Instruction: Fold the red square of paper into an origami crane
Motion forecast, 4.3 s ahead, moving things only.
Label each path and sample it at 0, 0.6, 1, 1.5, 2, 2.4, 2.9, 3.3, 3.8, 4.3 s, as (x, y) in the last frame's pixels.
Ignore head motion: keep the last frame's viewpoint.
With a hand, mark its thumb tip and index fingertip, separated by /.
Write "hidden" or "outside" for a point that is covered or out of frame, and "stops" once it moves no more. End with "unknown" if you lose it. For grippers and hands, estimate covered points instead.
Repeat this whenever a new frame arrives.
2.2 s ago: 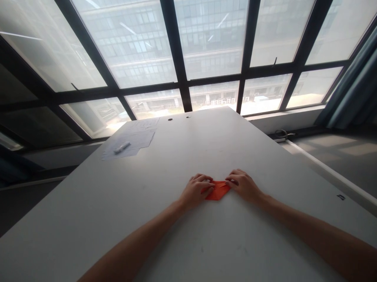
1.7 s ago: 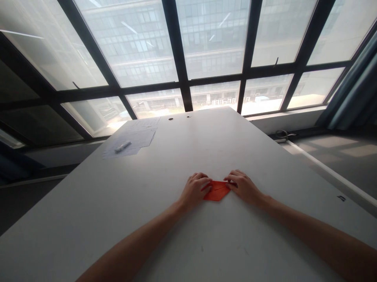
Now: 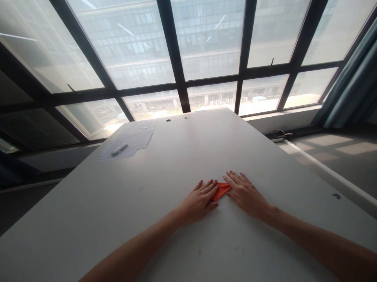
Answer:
left hand: (219, 205)/(222, 185) (218, 200)/(222, 191) (213, 190)/(220, 185) (214, 194)/(223, 187) (219, 205)/(221, 185) (218, 203)/(222, 184) (215, 190)/(221, 189) (214, 192)/(220, 190) (212, 191)/(220, 192) (215, 192)/(221, 191)
right hand: (228, 191)/(223, 179) (224, 192)/(222, 195) (225, 188)/(221, 188) (223, 209)/(219, 185) (224, 215)/(219, 187) (230, 181)/(226, 179) (229, 187)/(228, 190) (230, 186)/(228, 190) (232, 179)/(230, 181) (218, 212)/(214, 186)

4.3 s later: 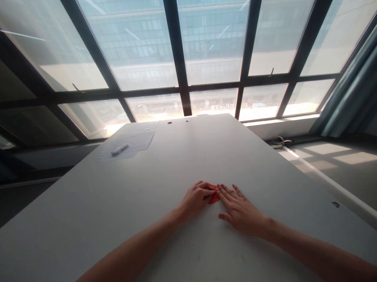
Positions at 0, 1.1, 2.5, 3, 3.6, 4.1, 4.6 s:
left hand: (215, 196)/(221, 196) (210, 191)/(210, 185) (209, 188)/(212, 189) (211, 197)/(213, 195) (212, 201)/(212, 197) (209, 192)/(209, 196) (211, 195)/(211, 197)
right hand: (218, 217)/(214, 190) (225, 194)/(225, 198) (226, 191)/(222, 195) (224, 193)/(221, 198) (226, 194)/(224, 199) (224, 191)/(224, 196) (227, 190)/(224, 193)

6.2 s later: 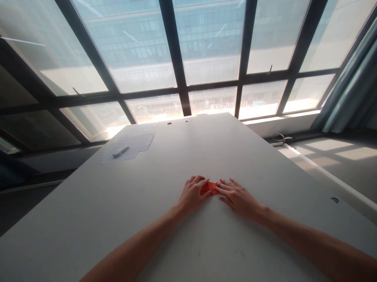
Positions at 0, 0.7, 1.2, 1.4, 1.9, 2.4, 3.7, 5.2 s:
red origami paper: (211, 188) (214, 189) (216, 190) (216, 189) (217, 189) (214, 189) (211, 190) (201, 181)
left hand: (211, 191)/(211, 181) (212, 192)/(210, 188) (217, 199)/(219, 185) (218, 203)/(219, 185) (218, 202)/(218, 185) (216, 203)/(215, 183) (208, 195)/(207, 190) (202, 178)/(204, 177)
right hand: (221, 196)/(214, 187) (225, 187)/(219, 187) (226, 191)/(220, 192) (227, 190)/(220, 185) (227, 195)/(231, 182) (219, 206)/(215, 186) (223, 187)/(220, 173) (206, 176)/(205, 182)

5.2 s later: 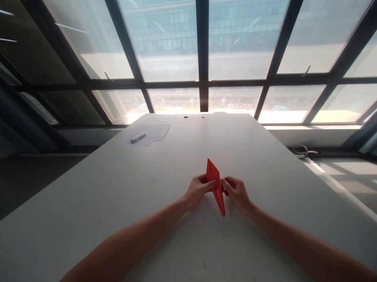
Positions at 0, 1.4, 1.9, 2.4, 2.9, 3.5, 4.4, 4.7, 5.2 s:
right hand: (222, 179)/(219, 185) (221, 182)/(218, 180) (220, 185)/(217, 182) (222, 182)/(223, 182) (225, 189)/(213, 182) (223, 190)/(216, 188) (221, 182)/(220, 183) stops

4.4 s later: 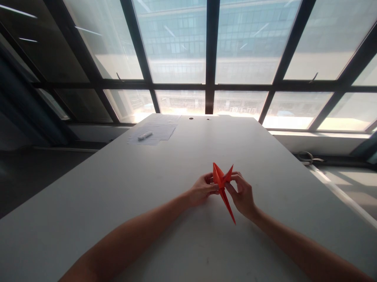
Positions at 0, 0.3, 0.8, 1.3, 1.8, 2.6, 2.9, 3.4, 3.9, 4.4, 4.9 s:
red origami paper: (221, 183) (220, 180) (218, 179) (219, 180) (220, 186) (222, 190) (222, 189) (223, 190) (219, 182) (225, 175) (228, 171)
left hand: (222, 186)/(224, 179) (223, 187)/(225, 180) (224, 187)/(224, 182) (226, 187)/(226, 183) (226, 191)/(227, 189) (228, 197)/(228, 195) (229, 195)/(228, 194) (230, 199)/(226, 197) (227, 186)/(226, 186) (223, 182)/(218, 178) (224, 183)/(219, 179)
right hand: (226, 183)/(225, 183) (224, 180)/(227, 179) (223, 182)/(226, 184) (224, 181)/(225, 186) (227, 179)/(225, 179) (228, 179)/(226, 185) (228, 179)/(226, 186) (230, 177)/(229, 183) (226, 180)/(224, 183) (230, 176)/(230, 180) (231, 176)/(232, 178)

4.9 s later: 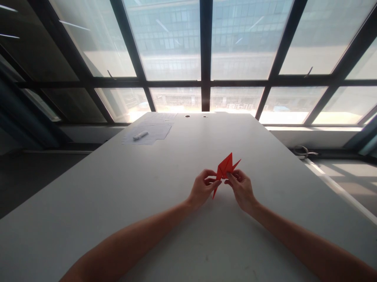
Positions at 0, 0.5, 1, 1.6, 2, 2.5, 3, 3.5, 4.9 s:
left hand: (221, 181)/(216, 176) (221, 181)/(219, 172) (218, 178)/(219, 171) (218, 179)/(219, 175) (220, 180)/(221, 176) (218, 180)/(221, 173) (216, 179)/(221, 175) (216, 179)/(219, 171) (222, 185)/(224, 176)

